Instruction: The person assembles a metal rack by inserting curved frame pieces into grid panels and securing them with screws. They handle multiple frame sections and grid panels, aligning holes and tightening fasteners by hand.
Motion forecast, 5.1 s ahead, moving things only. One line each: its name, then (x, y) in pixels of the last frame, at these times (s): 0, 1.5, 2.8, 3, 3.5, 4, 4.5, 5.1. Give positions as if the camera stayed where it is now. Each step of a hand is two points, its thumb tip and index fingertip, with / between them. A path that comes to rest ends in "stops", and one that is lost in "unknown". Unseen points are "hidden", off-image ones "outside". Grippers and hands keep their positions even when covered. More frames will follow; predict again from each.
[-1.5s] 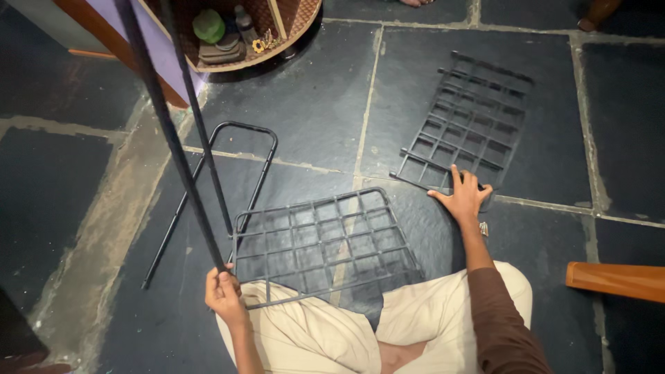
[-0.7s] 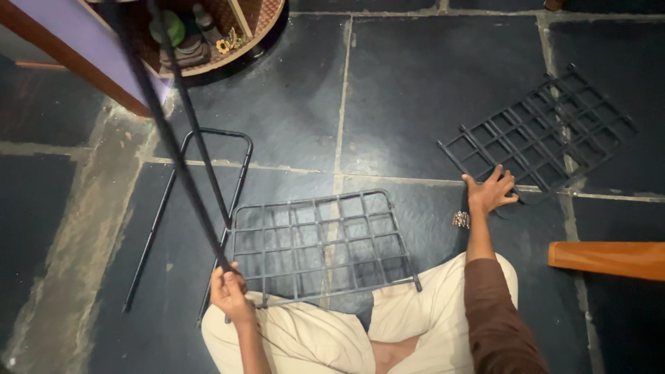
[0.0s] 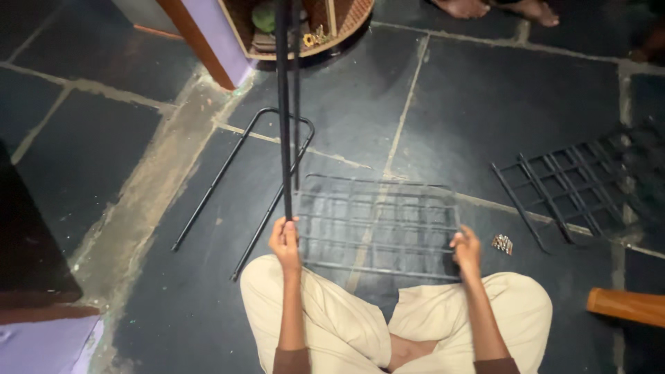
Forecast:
black U-shaped metal frame: (285, 104) (251, 177) (436, 207) (402, 199) (267, 188) (220, 195) (286, 182) (244, 184)
metal grid panel: (376, 229) (396, 212) (392, 208) (392, 207) (402, 205) (395, 207) (402, 202) (397, 211)
left hand: (290, 223)/(295, 221) (299, 238)/(311, 245) (324, 202)/(309, 192) (326, 206)/(318, 195) (331, 209)/(314, 200) (326, 196)/(315, 186) (329, 191)/(320, 182) (330, 197)/(321, 187)
right hand: (456, 230)/(458, 220) (466, 216)/(473, 206) (410, 259)/(407, 201) (325, 249)/(337, 201) (281, 248)/(268, 220) (332, 201)/(328, 197) (340, 179)/(331, 167) (421, 241)/(421, 241)

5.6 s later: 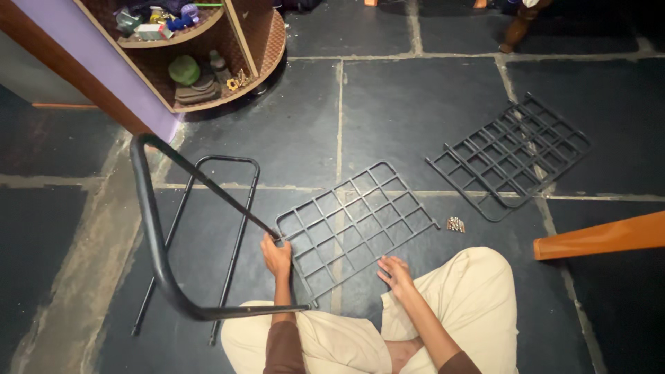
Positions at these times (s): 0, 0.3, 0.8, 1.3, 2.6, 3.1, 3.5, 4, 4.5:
black U-shaped metal frame: (158, 255) (175, 256) (80, 288) (187, 304) (224, 324) (277, 321) (272, 321) (221, 297) (241, 249)
metal grid panel: (353, 231) (357, 228) (355, 223) (360, 199) (473, 270) (471, 273) (474, 271) (479, 272) (481, 274)
left hand: (287, 238)/(270, 229) (284, 233)/(277, 235) (278, 234)/(276, 236) (275, 232)/(275, 232) (358, 241)/(357, 238) (367, 237)/(367, 232) (370, 237)/(368, 232) (368, 239)/(368, 235) (373, 235)/(372, 231)
right hand: (381, 254)/(386, 248) (385, 253)/(386, 251) (384, 249)/(383, 241) (402, 241)/(404, 227) (367, 242)/(369, 238) (376, 234)/(377, 235) (378, 235)/(379, 233) (378, 237)/(377, 231) (383, 234)/(384, 232)

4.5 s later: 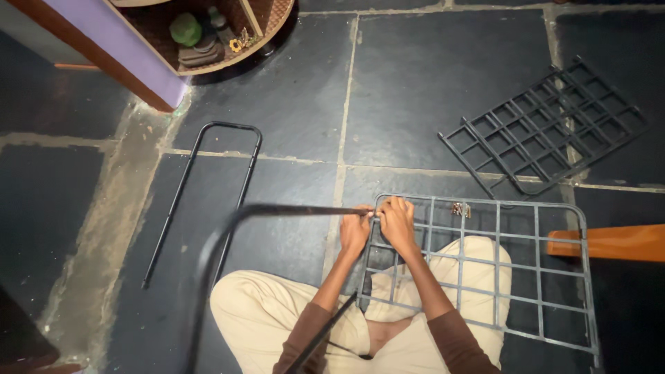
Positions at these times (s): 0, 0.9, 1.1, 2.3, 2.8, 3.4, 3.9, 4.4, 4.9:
black U-shaped metal frame: (234, 220) (212, 175) (254, 230) (213, 187) (206, 190) (191, 199) (198, 189) (191, 325) (150, 293)
metal grid panel: (478, 265) (478, 265) (478, 264) (479, 266) (478, 266) (480, 268) (469, 264) (470, 271) (444, 260)
left hand: (369, 215)/(369, 210) (369, 212)/(369, 208) (371, 213)/(369, 209) (369, 214)/(369, 210) (369, 217)/(369, 211) (369, 218)/(369, 213) (312, 225)/(308, 209) (213, 339)/(252, 322) (197, 318)/(233, 310)
right hand: (379, 214)/(380, 212) (378, 214)/(380, 210) (377, 213)/(379, 212) (375, 216)/(378, 217) (376, 216)/(378, 216) (377, 215)/(379, 210) (471, 192)/(470, 192) (551, 241)/(567, 238) (550, 226)/(557, 216)

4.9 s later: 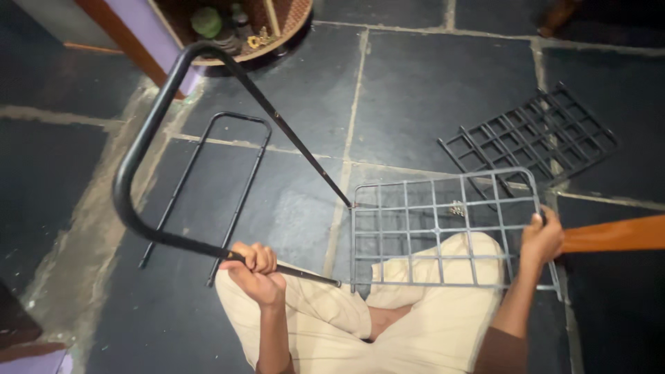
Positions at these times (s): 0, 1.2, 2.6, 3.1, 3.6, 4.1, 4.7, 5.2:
black U-shaped metal frame: (177, 241) (184, 171) (219, 165) (244, 153) (280, 140) (370, 135) (214, 160) (218, 161)
metal grid panel: (447, 233) (359, 162) (359, 168) stops
left hand: (220, 267)/(251, 267) (262, 224)/(274, 219) (300, 226)/(299, 224) (305, 225)/(304, 221) (314, 226)/(303, 220) (310, 232)/(311, 226) stops
right hand: (536, 216)/(542, 206) (427, 143)/(426, 134) (446, 187)/(450, 188) (444, 194)/(445, 192) (449, 191)/(447, 190) (447, 191)/(449, 191) (446, 193)/(450, 193) (453, 198)/(453, 198)

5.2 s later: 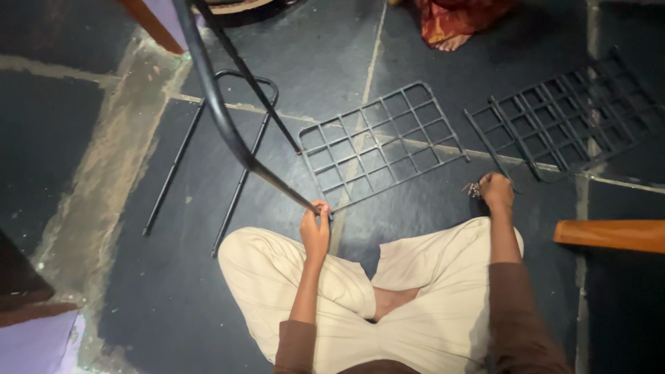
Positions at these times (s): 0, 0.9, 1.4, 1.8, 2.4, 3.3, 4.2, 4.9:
black U-shaped metal frame: (229, 130) (229, 131) (292, 130) (321, 127) (328, 109) (363, 102) (397, 97) (399, 98)
small metal screw: hidden (403, 201) (342, 211) (341, 210) (340, 207) hidden hidden hidden
left hand: (325, 207)/(325, 206) (333, 206)/(333, 202) (334, 207)/(339, 204) (336, 208)/(336, 208) stops
right hand: (481, 178)/(481, 179) (405, 203)/(411, 202) (348, 208)/(345, 204) (345, 209)/(342, 204) (340, 205)/(342, 206) (345, 206)/(345, 206) stops

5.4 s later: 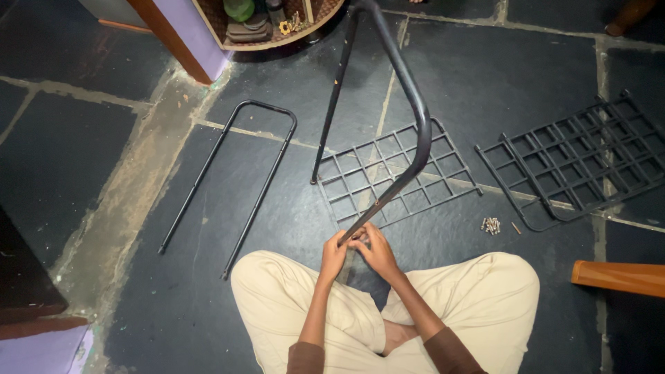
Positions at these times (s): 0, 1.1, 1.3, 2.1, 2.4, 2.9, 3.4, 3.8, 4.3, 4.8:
black U-shaped metal frame: (424, 135) (446, 140) (449, 140) (454, 143) (458, 143) (458, 143) (456, 145) (460, 143) (462, 144) (466, 143)
right hand: (354, 241)/(360, 230) (353, 243)/(359, 224) (356, 239)/(361, 223) (354, 241)/(358, 230) (359, 237)/(360, 233) (359, 237)/(361, 233) (360, 239)/(356, 233) (360, 236)/(361, 232) (369, 233)/(369, 226) (360, 237)/(359, 234)

